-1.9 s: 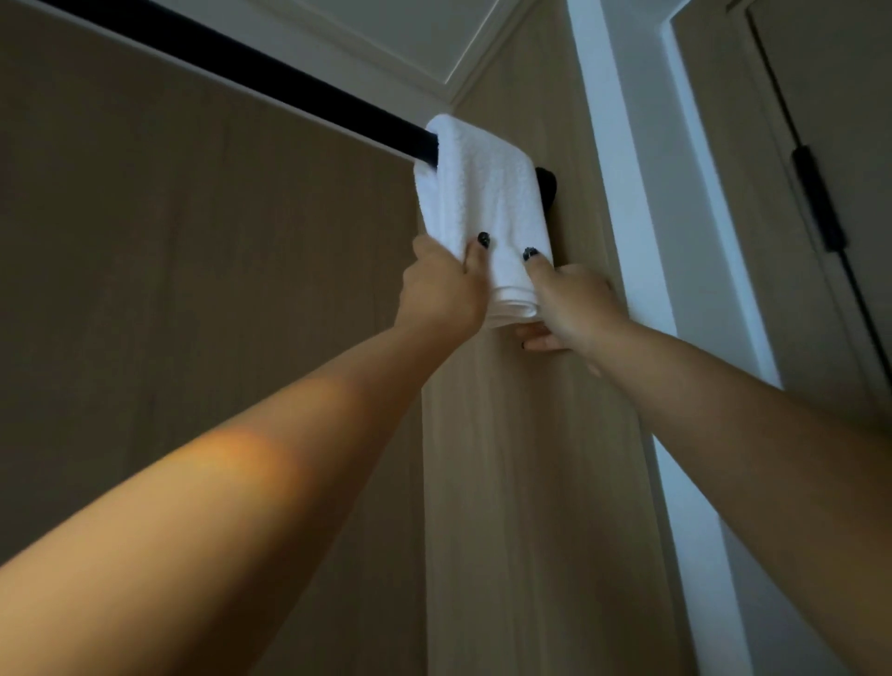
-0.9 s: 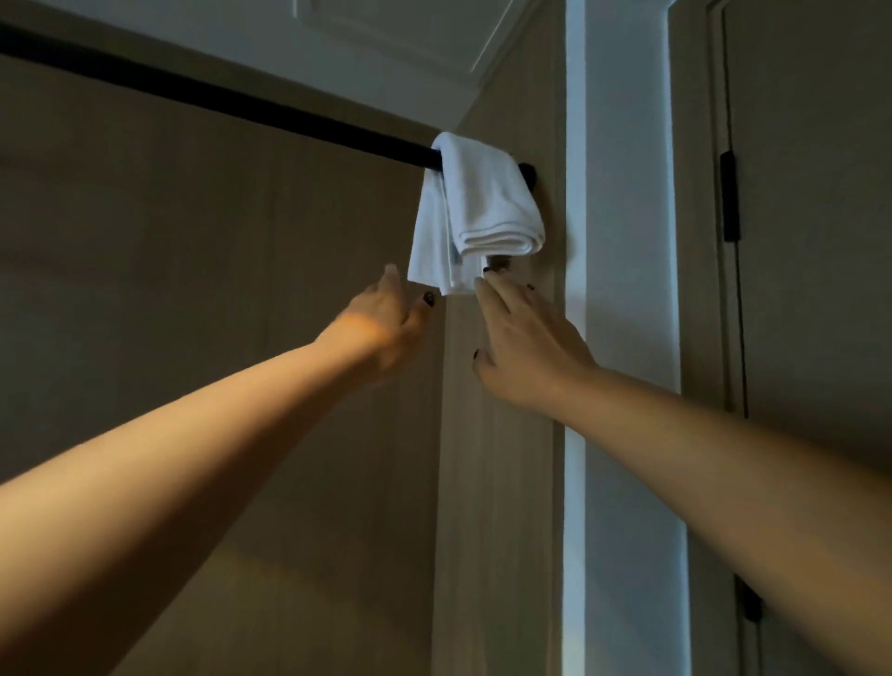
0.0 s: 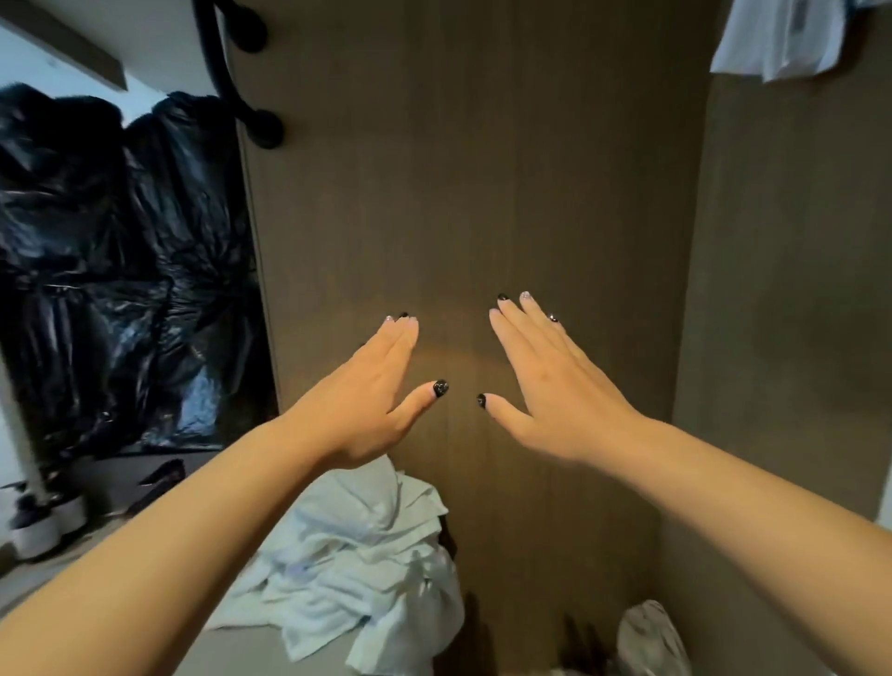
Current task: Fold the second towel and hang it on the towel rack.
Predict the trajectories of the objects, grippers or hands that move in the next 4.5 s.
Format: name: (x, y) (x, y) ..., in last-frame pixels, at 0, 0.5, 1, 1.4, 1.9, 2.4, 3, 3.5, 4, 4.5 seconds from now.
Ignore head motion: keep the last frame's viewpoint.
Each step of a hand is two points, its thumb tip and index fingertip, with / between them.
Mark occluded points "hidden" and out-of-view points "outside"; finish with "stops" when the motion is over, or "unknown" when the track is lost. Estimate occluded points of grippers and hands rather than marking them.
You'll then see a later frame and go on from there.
white hand towel: (355, 516) (355, 516) (355, 516) (355, 516) (373, 432) (342, 429) (339, 536) (322, 615) outside outside
left hand: (442, 381)/(413, 311) (323, 460)/(306, 393) (329, 465)/(318, 422) (331, 481)/(319, 448) (339, 440)/(343, 422) (274, 374)/(263, 356) (232, 375)/(245, 413) (222, 489)/(246, 514) (220, 649)/outside outside
right hand: (477, 388)/(490, 301) (364, 480)/(381, 411) (363, 468)/(363, 425) (351, 482)/(351, 464) (374, 391)/(366, 385) (313, 312)/(310, 306) (299, 383)/(298, 396) (281, 475)/(286, 499) (389, 488)/(382, 530) outside

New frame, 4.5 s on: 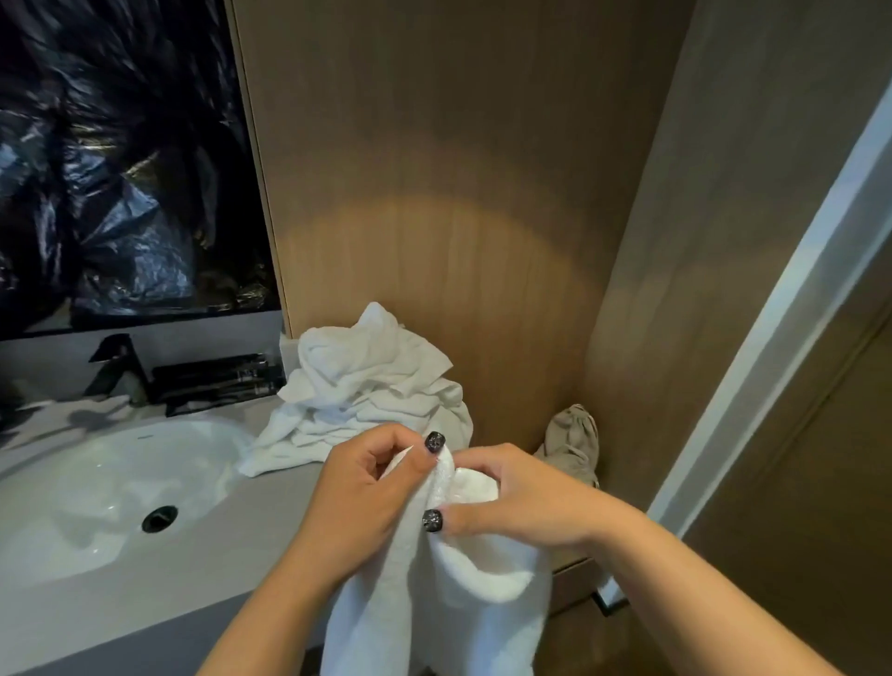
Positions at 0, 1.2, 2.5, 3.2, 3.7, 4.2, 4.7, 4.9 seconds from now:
white hand towel: (446, 592) (441, 633) (445, 637) (429, 583) (397, 601) (440, 534) (442, 551) (436, 553)
left hand: (436, 449)/(434, 467) (412, 500)/(412, 503) (423, 546)/(412, 543) (402, 486)/(408, 488) (410, 453)/(422, 465) (395, 440)/(415, 419) (405, 443)/(391, 437) (406, 480)/(393, 467)
right hand: (426, 515)/(425, 502) (411, 522)/(421, 528) (455, 509)/(451, 518) (506, 475)/(489, 473) (427, 490)/(423, 501) (411, 423)/(418, 421) (419, 444)/(412, 433) (417, 422)/(410, 415)

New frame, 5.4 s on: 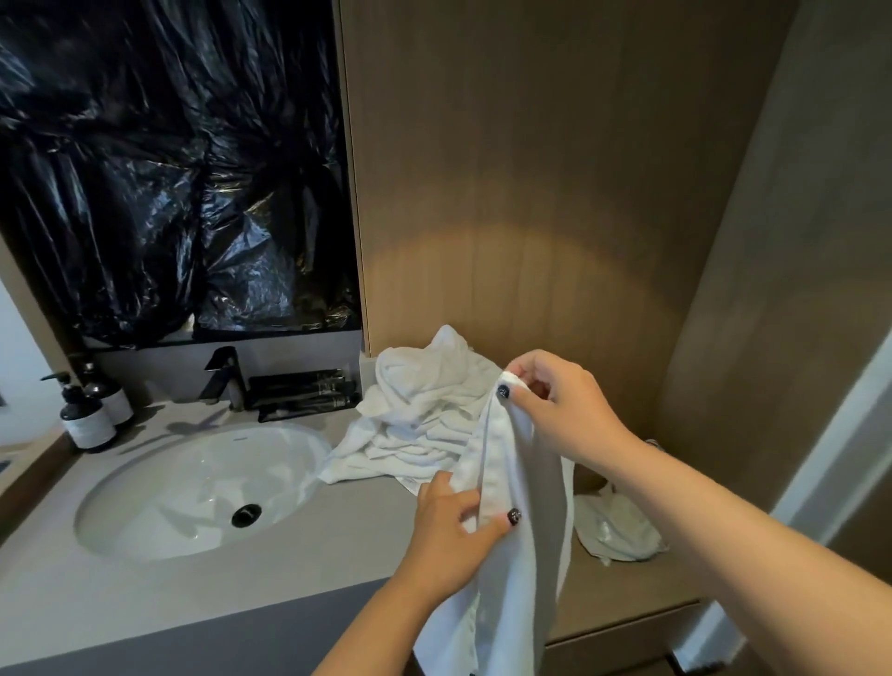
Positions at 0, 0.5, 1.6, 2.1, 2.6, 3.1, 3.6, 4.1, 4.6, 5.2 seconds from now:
white hand towel: (513, 537) (512, 530) (510, 516) (526, 498) (530, 515) (503, 507) (474, 552) (419, 542) (374, 548) (374, 554)
left hand: (519, 512)/(503, 528) (478, 506)/(432, 531) (435, 464)/(387, 471) (436, 459)/(381, 472) (406, 412)/(414, 412) (399, 444)/(378, 446) (359, 490)/(306, 521) (299, 483)/(280, 499) (273, 483)/(270, 491) (351, 519)/(355, 498)
right hand: (502, 379)/(503, 381) (567, 342)/(568, 343) (653, 362)/(649, 352) (680, 376)/(677, 369) (696, 384)/(689, 372) (666, 404)/(653, 394) (603, 435)/(596, 426) (531, 433)/(528, 419) (479, 456)/(480, 451) (402, 520)/(400, 504)

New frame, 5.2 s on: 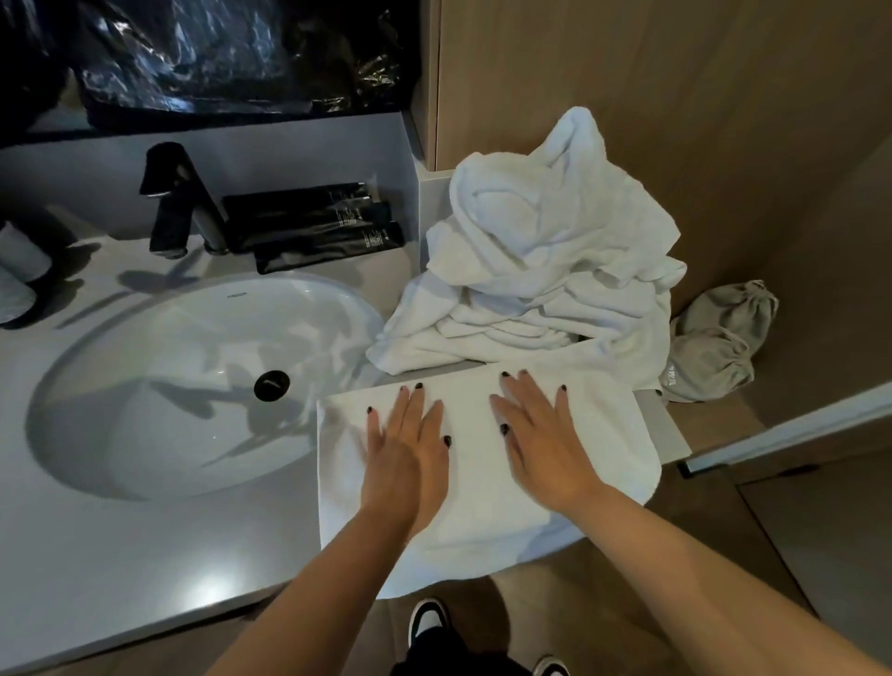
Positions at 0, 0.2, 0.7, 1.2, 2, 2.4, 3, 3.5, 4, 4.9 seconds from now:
white hand towel: (477, 474) (474, 475) (469, 468) (470, 467) (474, 490) (517, 516) (537, 541) (477, 482) (451, 478) (445, 467)
left hand: (441, 434)/(434, 397) (427, 414)/(420, 402) (421, 387)/(408, 389) (425, 386)/(408, 387) (422, 403)/(388, 412) (457, 446)/(390, 451) (460, 515)/(390, 442) (397, 400)/(358, 407) (383, 408)/(368, 402) (324, 446)/(316, 418)
right hand: (510, 430)/(496, 401) (501, 402)/(490, 383) (493, 372)/(493, 372) (490, 372)/(495, 370) (544, 380)/(559, 384) (615, 379)/(637, 385) (642, 381)/(647, 382) (534, 358)/(552, 349) (531, 374)/(520, 364) (417, 455)/(412, 404)

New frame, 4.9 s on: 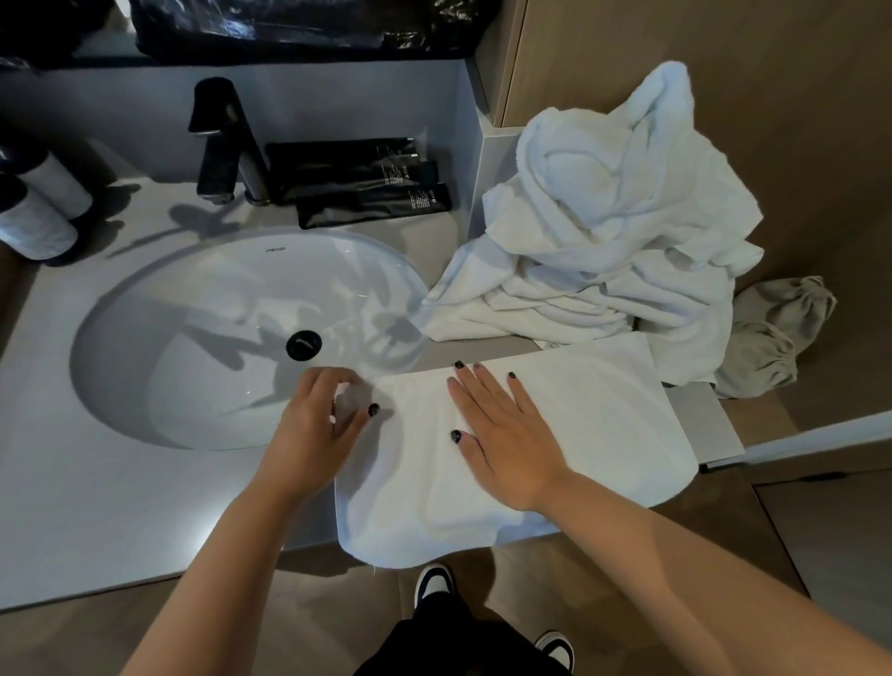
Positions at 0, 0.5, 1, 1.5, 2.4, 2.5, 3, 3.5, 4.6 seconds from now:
white hand towel: (488, 443) (494, 445) (491, 445) (494, 443) (498, 441) (506, 439) (494, 441) (519, 450) (525, 458)
left hand: (366, 411)/(360, 382) (349, 385)/(342, 387) (346, 376)/(343, 380) (344, 376)/(338, 364) (475, 444)/(460, 385) (472, 443)/(459, 385) (569, 452)/(563, 397) (576, 451)/(568, 395) (576, 453)/(570, 396)
right hand: (460, 428)/(456, 376) (461, 427)/(455, 377) (461, 424)/(460, 374) (462, 417)/(460, 369) (525, 440)/(519, 385) (554, 432)/(551, 376) (626, 417)/(613, 375) (640, 527)/(647, 498) (662, 561)/(670, 525)

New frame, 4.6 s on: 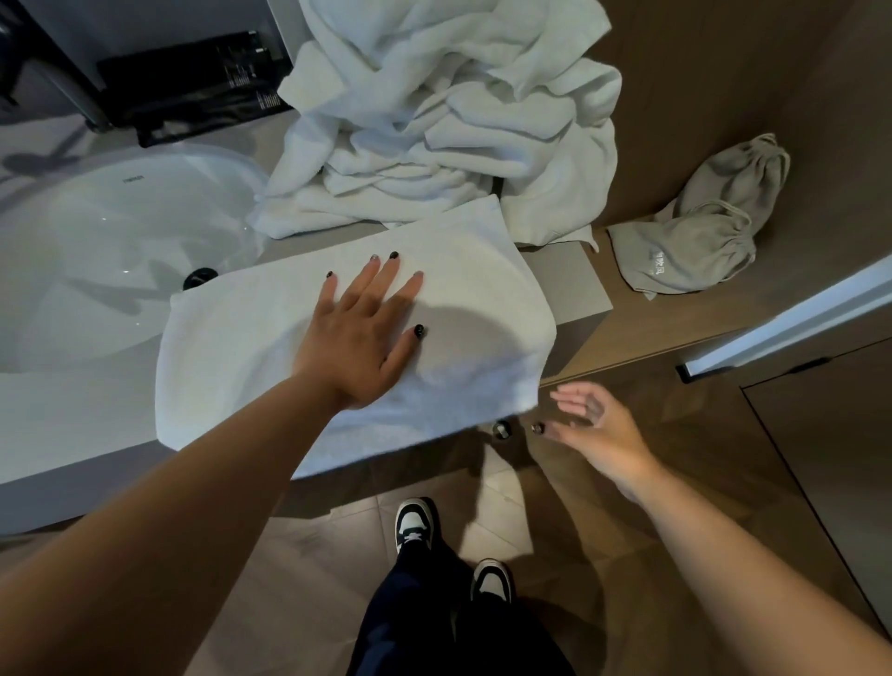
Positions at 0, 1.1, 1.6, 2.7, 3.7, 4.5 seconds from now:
white hand towel: (362, 342) (363, 342) (339, 315) (259, 231) (317, 267) (319, 274)
left hand: (414, 328)/(414, 273) (284, 288)/(279, 259) (202, 260)/(165, 261) (66, 193)/(76, 225) (158, 298)/(162, 307) (160, 287)/(150, 325)
right hand: (538, 436)/(552, 402) (460, 241)/(450, 216) (474, 153)/(479, 150) (451, 197)/(452, 217) (494, 278)/(488, 265) (482, 279)/(488, 288)

